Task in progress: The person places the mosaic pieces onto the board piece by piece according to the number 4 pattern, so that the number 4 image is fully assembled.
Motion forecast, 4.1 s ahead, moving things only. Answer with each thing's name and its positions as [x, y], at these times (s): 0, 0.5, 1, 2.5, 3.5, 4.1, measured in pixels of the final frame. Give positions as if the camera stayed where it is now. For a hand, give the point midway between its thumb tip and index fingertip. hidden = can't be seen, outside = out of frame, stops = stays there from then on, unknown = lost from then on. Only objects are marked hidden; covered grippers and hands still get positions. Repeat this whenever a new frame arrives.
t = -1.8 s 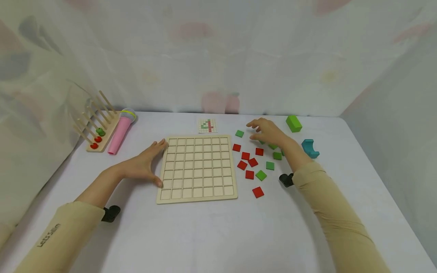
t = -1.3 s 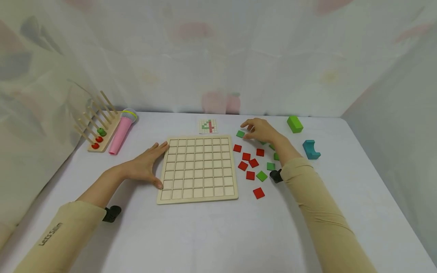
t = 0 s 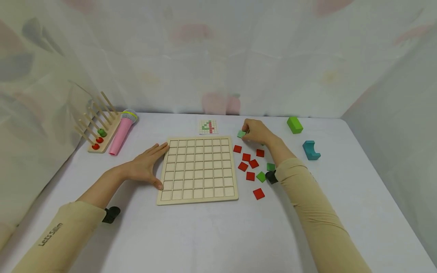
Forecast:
green square mosaic tile: [241, 134] [238, 131] [225, 132] [208, 141] stops
right hand: [239, 135] [234, 129] [220, 129] [202, 139] [202, 141] [225, 127]

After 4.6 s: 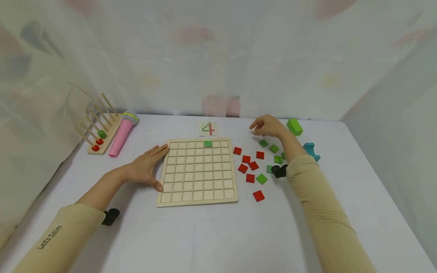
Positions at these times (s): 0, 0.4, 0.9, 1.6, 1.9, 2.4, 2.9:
right hand: [248, 130] [257, 137] [259, 144] [258, 144] [258, 144] [258, 143] [252, 139]

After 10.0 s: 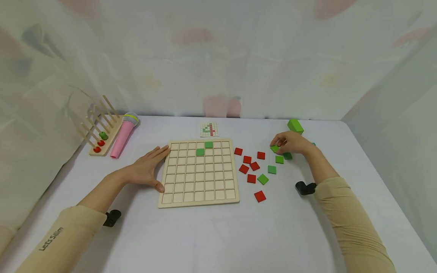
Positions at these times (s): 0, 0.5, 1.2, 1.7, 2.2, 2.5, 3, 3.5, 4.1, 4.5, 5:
lime green square mosaic tile: [275, 149] [277, 149] [258, 143] [241, 145] [220, 147] [209, 147] [196, 154] [191, 159] stops
right hand: [270, 149] [273, 149] [253, 143] [236, 143] [213, 146] [203, 144] [190, 152] [185, 157] stops

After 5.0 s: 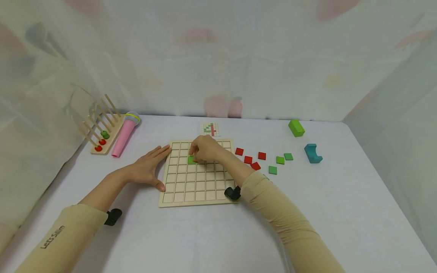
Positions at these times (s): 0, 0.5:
right hand: [186, 158] [197, 146]

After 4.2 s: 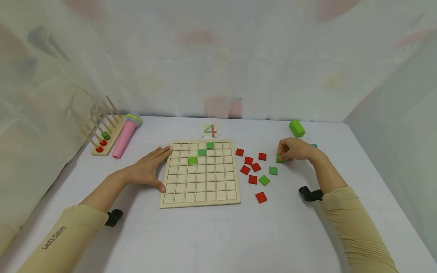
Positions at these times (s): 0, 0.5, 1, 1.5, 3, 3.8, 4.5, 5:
lime green square mosaic tile: [280, 159] [269, 153] [244, 152] [219, 153] [182, 169] stops
right hand: [276, 158] [264, 152] [238, 150] [212, 152] [176, 167] [176, 168] [192, 152] [235, 140]

